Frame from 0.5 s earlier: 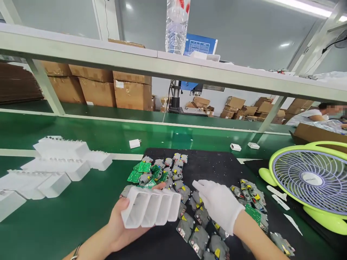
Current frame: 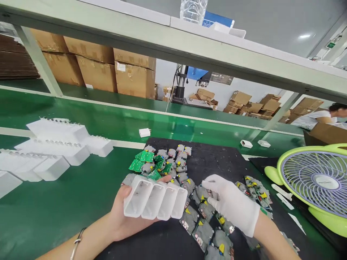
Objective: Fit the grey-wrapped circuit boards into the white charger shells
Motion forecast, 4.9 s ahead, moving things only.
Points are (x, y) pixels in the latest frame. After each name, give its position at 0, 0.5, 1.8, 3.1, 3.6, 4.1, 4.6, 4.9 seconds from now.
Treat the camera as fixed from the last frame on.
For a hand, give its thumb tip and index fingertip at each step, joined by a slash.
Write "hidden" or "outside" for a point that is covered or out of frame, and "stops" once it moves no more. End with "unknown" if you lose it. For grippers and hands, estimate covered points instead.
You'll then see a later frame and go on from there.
row of white charger shells: (156, 200) (157, 197) (155, 203) (152, 216) (156, 217) (155, 204) (157, 203) (158, 202)
white charger shell: (179, 202) (177, 195) (179, 195) (178, 199) (187, 208) (212, 178) (201, 193) (200, 190)
white charger shell: (168, 201) (167, 196) (170, 201) (169, 207) (175, 211) (175, 199) stops
grey-wrapped circuit board: (203, 193) (202, 200) (190, 211) (191, 212) (189, 209) (197, 199) (203, 191) (206, 187)
left hand: (129, 187)/(166, 179) (127, 189)/(162, 170) (130, 199)/(166, 175) (130, 217)/(170, 176) (133, 212)/(174, 183) (141, 197)/(166, 180) (141, 195)/(166, 179) (142, 194)/(167, 180)
right hand: (212, 195)/(202, 190) (201, 203)/(192, 202) (182, 220)/(191, 198) (182, 219)/(191, 198) (185, 215)/(172, 191) (219, 168)/(204, 168) (207, 179)/(200, 176) (209, 172)/(194, 178)

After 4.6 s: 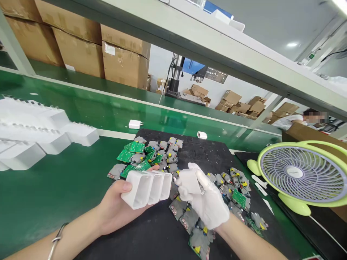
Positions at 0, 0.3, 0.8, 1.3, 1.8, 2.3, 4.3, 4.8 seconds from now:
row of white charger shells: (147, 188) (148, 187) (147, 188) (148, 188) (147, 189) (147, 190) (152, 207) (150, 208)
white charger shell: (190, 182) (189, 180) (188, 187) (184, 198) (178, 206) (178, 208) (207, 157) (215, 148)
white charger shell: (165, 186) (165, 185) (166, 186) (166, 187) (166, 187) (166, 188) (169, 206) (166, 205)
grey-wrapped circuit board: (192, 180) (195, 177) (189, 181) (183, 186) (182, 191) (182, 192) hidden hidden
left hand: (130, 183)/(157, 169) (131, 182)/(157, 169) (131, 183)/(157, 168) (129, 184)/(155, 168) (131, 186)/(155, 168) (131, 186)/(156, 169) (141, 202)/(163, 178) (141, 206)/(165, 180)
right hand: (197, 169)/(190, 166) (199, 163)/(184, 168) (190, 171)/(182, 166) (185, 173)/(172, 205) (184, 177)/(173, 216) (183, 177)/(172, 218) (203, 151)/(207, 149) unknown

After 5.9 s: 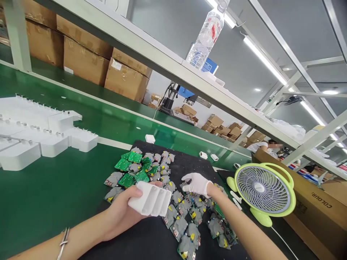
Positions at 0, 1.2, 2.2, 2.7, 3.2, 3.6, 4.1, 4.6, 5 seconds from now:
row of white charger shells: (150, 199) (148, 197) (143, 196) (144, 197) (143, 197) (143, 197) (145, 204) (150, 207) (152, 195)
white charger shell: (164, 203) (163, 202) (160, 189) (161, 191) (160, 193) (160, 193) (162, 195) (170, 204) (186, 180)
grey-wrapped circuit board: (185, 186) hidden (170, 199) (167, 203) (167, 203) (167, 203) (167, 206) (171, 208) hidden
left hand: (143, 190)/(160, 183) (139, 185)/(160, 183) (133, 195)/(156, 171) (132, 195)/(159, 175) (136, 188)/(161, 177) (135, 190)/(160, 176) (132, 206)/(161, 176) (139, 203)/(166, 180) (145, 193)/(158, 179)

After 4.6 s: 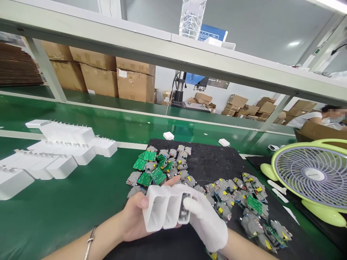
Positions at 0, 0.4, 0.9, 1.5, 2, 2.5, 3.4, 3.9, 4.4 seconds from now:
row of white charger shells: (163, 208) (165, 195) (164, 195) (164, 195) (164, 196) (165, 199) stops
white charger shell: (184, 204) (205, 175) (200, 182) (198, 186) (193, 195) (197, 201) (204, 173) (195, 170) (223, 138)
grey-wrapped circuit board: (185, 209) hidden hidden hidden (192, 183) (190, 188) hidden hidden hidden
left hand: (148, 205)/(178, 177) (156, 193)/(170, 177) (154, 194)/(171, 174) (154, 194)/(171, 175) (153, 195)/(170, 177) (153, 196)/(168, 178) (156, 194)/(172, 179) (158, 198)/(174, 183) (157, 197)/(172, 183)
right hand: (184, 198)/(172, 195) (210, 163)/(197, 165) (205, 167)/(191, 171) (198, 172)/(189, 170) (197, 169)/(179, 192) (192, 175)/(176, 198) (202, 163)/(200, 164) (198, 171)/(199, 165) (207, 152)/(207, 152)

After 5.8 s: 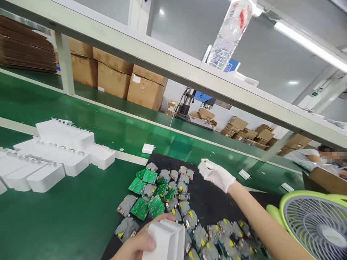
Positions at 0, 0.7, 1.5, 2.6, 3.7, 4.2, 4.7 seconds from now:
row of white charger shells: (164, 242) outside (163, 240) outside outside outside (162, 253)
white charger shell: (204, 166) outside outside outside (226, 181) (242, 186) (242, 186)
left hand: (154, 245)/(174, 220) (159, 256)/(178, 227) (161, 233)/(172, 214) (162, 258)/(182, 233) (163, 250)/(179, 242) (159, 246)/(176, 241) (159, 241)/(173, 232)
right hand: (204, 161)/(200, 162) (216, 244)/(191, 232) outside/(188, 229) (201, 238)/(181, 219) (217, 173)/(219, 172) (203, 185)/(203, 181) (187, 187)/(187, 186)

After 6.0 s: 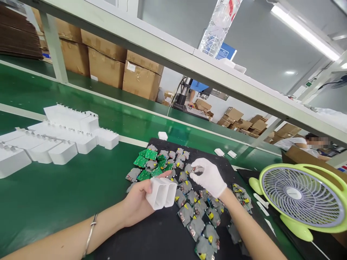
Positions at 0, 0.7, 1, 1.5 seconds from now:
grey-wrapped circuit board: (197, 170) (182, 189) (182, 192) (177, 194)
right hand: (194, 174)/(192, 168) (184, 204)/(181, 201) (185, 205)/(182, 201) (184, 204)/(179, 200)

